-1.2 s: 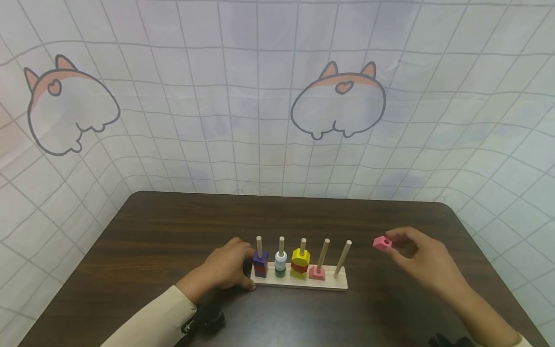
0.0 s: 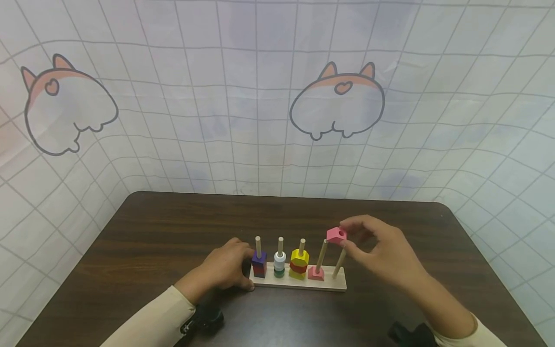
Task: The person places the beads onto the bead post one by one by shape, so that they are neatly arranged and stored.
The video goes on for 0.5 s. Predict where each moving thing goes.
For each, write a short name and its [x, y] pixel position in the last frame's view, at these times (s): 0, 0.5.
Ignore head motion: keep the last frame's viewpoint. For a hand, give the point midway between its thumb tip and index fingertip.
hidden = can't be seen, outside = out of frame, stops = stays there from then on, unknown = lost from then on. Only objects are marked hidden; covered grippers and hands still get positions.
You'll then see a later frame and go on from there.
pink trapezoid wooden bead: [336, 235] [324, 242]
right hand: [340, 235] [324, 240]

